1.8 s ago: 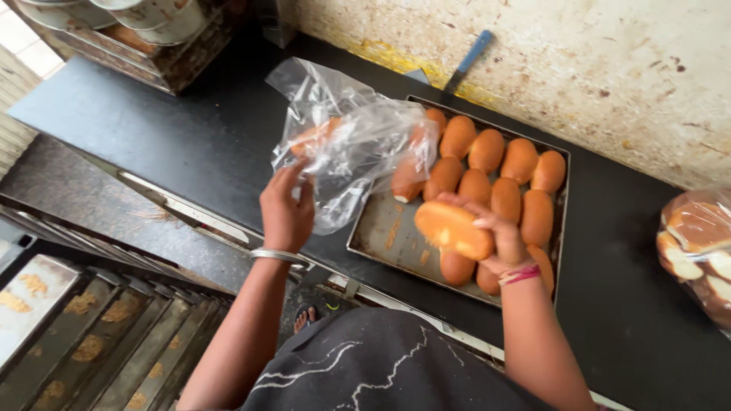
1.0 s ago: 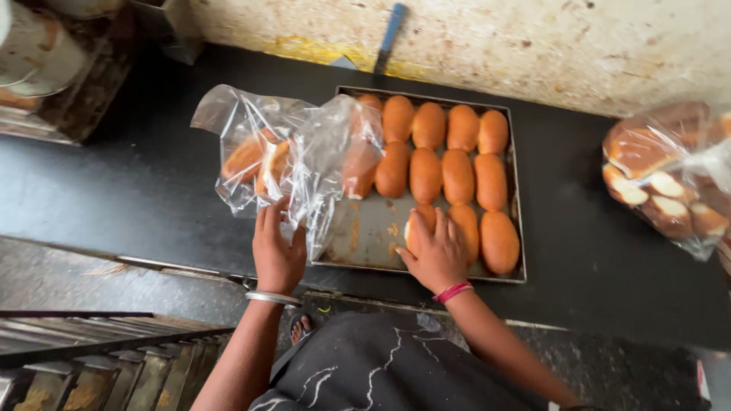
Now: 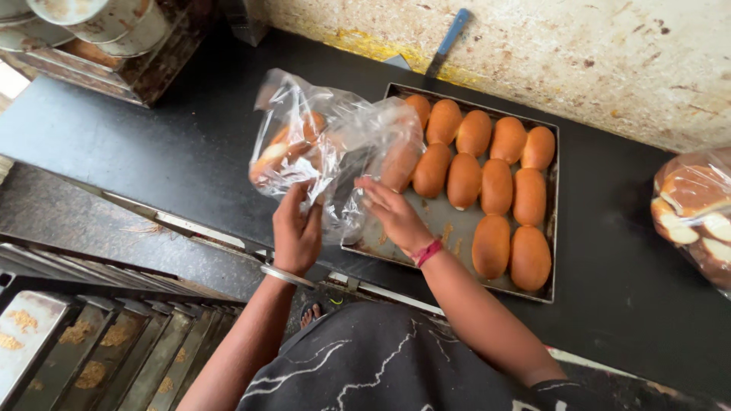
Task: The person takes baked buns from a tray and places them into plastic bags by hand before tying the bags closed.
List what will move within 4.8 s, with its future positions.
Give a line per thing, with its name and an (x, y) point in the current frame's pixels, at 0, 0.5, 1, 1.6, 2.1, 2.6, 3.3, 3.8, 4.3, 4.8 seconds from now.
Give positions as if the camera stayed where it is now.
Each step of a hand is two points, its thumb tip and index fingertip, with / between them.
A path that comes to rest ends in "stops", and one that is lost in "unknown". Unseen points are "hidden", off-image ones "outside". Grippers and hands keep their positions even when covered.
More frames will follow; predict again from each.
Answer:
clear plastic bag: (331, 148) (325, 152) (331, 157) (311, 147) stops
golden oval bun: (491, 247) (503, 237) (484, 213) (320, 155) stops
golden oval bun: (530, 258) (530, 258) (530, 258) (530, 241) (532, 244) (533, 237) (526, 220) (452, 215) (421, 225) (401, 207)
golden oval bun: (399, 167) (399, 167) (399, 167) (399, 167) (400, 157) (396, 163) (466, 177) (431, 217) (409, 230) (391, 206)
left hand: (320, 199)/(316, 183) (346, 207)/(344, 193) (349, 202)/(344, 191) (358, 211)/(337, 184) (417, 190)/(417, 145) (406, 178)/(409, 146) (471, 199)/(447, 150) (428, 215)/(408, 189) (346, 222)/(322, 186) (318, 228)/(280, 206)
right hand: (371, 202)/(365, 180) (474, 254)/(483, 218) (493, 211)/(488, 193) (490, 243)/(510, 217) (502, 259)/(523, 227) (516, 254)/(522, 225) (533, 229)/(531, 206) (436, 229)/(449, 203) (426, 235)/(420, 220) (412, 215)/(405, 199)

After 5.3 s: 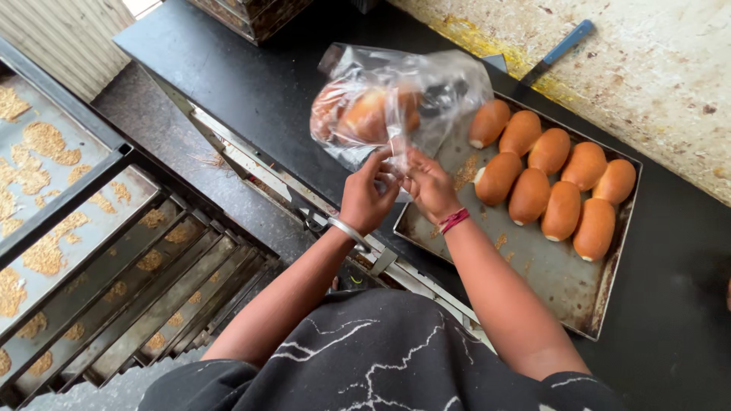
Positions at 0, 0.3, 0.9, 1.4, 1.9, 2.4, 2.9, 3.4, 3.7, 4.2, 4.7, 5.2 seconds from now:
golden oval bun: (497, 178) (497, 178) (513, 171) (533, 181) (482, 225) (480, 221) (487, 221) (423, 129) (427, 157) stops
golden oval bun: (529, 195) (529, 195) (529, 195) (534, 191) (539, 185) (560, 183) (501, 217) (440, 127) (422, 122) (391, 114) stops
golden oval bun: (561, 210) (561, 210) (561, 210) (561, 210) (561, 210) (561, 210) (561, 210) (561, 210) (561, 210) (561, 210) (561, 210) (571, 199)
golden oval bun: (594, 228) (594, 228) (594, 228) (594, 228) (594, 228) (594, 228) (594, 228) (594, 228) (594, 228) (613, 208) (599, 205) (635, 206)
left hand: (398, 182)/(393, 152) (399, 185)/(401, 158) (398, 173)/(409, 162) (398, 191)/(370, 166) (471, 230)/(488, 197) (485, 246)/(493, 209) (487, 233)/(486, 177) (389, 153)/(368, 114) (382, 174)/(365, 126) (436, 187)/(426, 148) (517, 239)/(539, 197) (579, 242)/(591, 190)
right hand: (408, 163)/(406, 143) (458, 186)/(452, 174) (479, 188)/(494, 166) (526, 199)/(531, 176) (519, 202)/(543, 181) (562, 184)/(569, 166) (498, 238)/(501, 205) (440, 159)/(450, 132) (410, 182)/(406, 152) (570, 215)/(576, 225) (581, 211)/(629, 202) (635, 210)/(666, 205)

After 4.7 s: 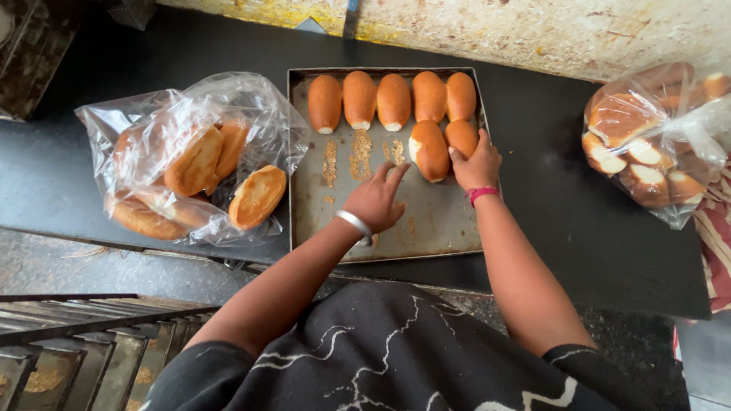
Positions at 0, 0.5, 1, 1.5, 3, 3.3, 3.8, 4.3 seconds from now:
golden oval bun: (429, 151) (437, 145) (436, 169) (312, 187) (247, 158) stops
golden oval bun: (461, 139) (487, 130) (458, 167) (324, 165) (222, 162) stops
golden oval bun: (324, 103) (324, 103) (324, 103) (324, 103) (324, 103) (328, 101) (337, 84) (362, 201)
golden oval bun: (359, 99) (359, 99) (359, 99) (359, 99) (370, 87) (368, 98) (369, 100) (400, 180)
left hand: (405, 207)/(406, 160) (457, 183)/(447, 131) (435, 191)/(435, 146) (234, 170)/(173, 141) (294, 185)/(276, 160) (293, 184)/(275, 159) (291, 180)/(275, 156) (325, 192)/(308, 156)
right hand: (450, 150)/(482, 125) (487, 135)/(507, 119) (476, 172)/(446, 167) (336, 187)/(332, 147) (325, 105)/(353, 74) (323, 103)/(358, 70) (342, 92)/(367, 61) (368, 207)/(383, 170)

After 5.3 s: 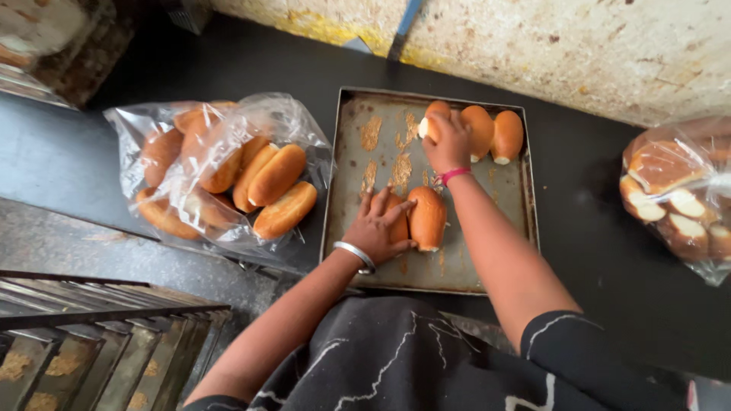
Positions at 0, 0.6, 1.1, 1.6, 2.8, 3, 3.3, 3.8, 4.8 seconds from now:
golden oval bun: (435, 121) (464, 224) (464, 224) (464, 224) (464, 224) (464, 224) (464, 224) (464, 224) hidden
golden oval bun: (476, 131) (476, 131) (479, 129) (481, 129) (521, 135) (521, 137) (525, 145) (489, 230) (420, 208)
golden oval bun: (507, 136) (507, 136) hidden hidden hidden hidden (550, 144) (515, 233) (394, 216)
left hand: (417, 245)/(415, 199) (414, 249)/(415, 202) (412, 253)/(412, 203) (413, 251)/(411, 203) (413, 251)/(415, 205) (414, 251)/(416, 205) (414, 250)/(415, 204) (407, 250)/(402, 192) (406, 261)/(379, 187)
right hand: (427, 138)/(429, 116) (476, 216)/(481, 192) (464, 131)/(494, 105) (462, 141)/(497, 118) (501, 152)/(533, 110) (505, 155)/(538, 111) (513, 154)/(570, 128) (498, 234)/(508, 206) (408, 237)/(425, 191)

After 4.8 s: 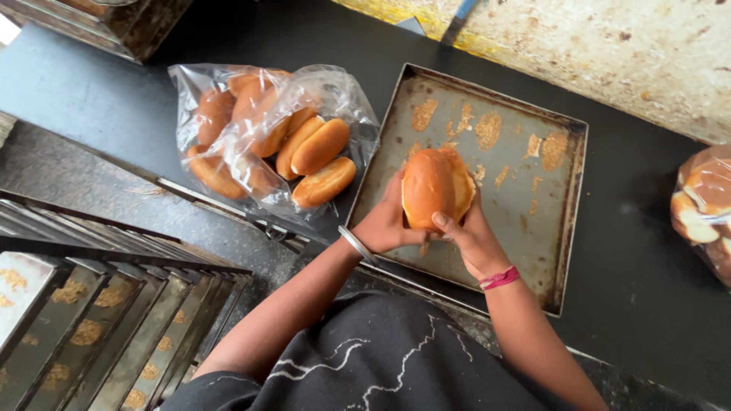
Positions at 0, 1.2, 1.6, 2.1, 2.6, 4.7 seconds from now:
clear plastic bag: (274, 139) (253, 122) (266, 121) (267, 120) (264, 116) (282, 36)
golden oval bun: hidden (403, 185) (423, 197) (442, 209) hidden hidden
left hand: (432, 238)/(413, 162) (289, 151)/(296, 127) (305, 193)/(289, 154) (310, 182)/(307, 177) (301, 185)/(306, 188) outside
right hand: (438, 214)/(459, 171) (301, 139)/(300, 115) (390, 221)/(394, 192) (451, 206)/(454, 194) (357, 157)/(373, 128) outside

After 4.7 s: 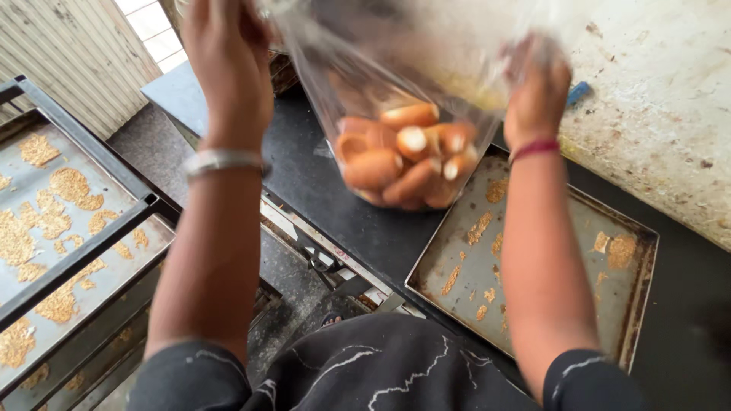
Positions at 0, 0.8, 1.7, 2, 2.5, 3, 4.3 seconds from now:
clear plastic bag: (405, 114) (401, 170) (420, 180) (415, 191) (412, 188) (412, 190) (415, 196)
left hand: (234, 6)/(251, 31) (401, 195)/(408, 188) (449, 251)/(443, 202) (431, 234)/(418, 152) (435, 234)/(428, 181) (436, 234)/(425, 184) (436, 218)/(447, 180)
right hand: (534, 49)/(526, 51) (412, 219)/(425, 180) (438, 200)/(437, 182) (466, 195)/(463, 182) (463, 199)/(460, 185) (461, 202)/(457, 190) (552, 256)/(544, 249)

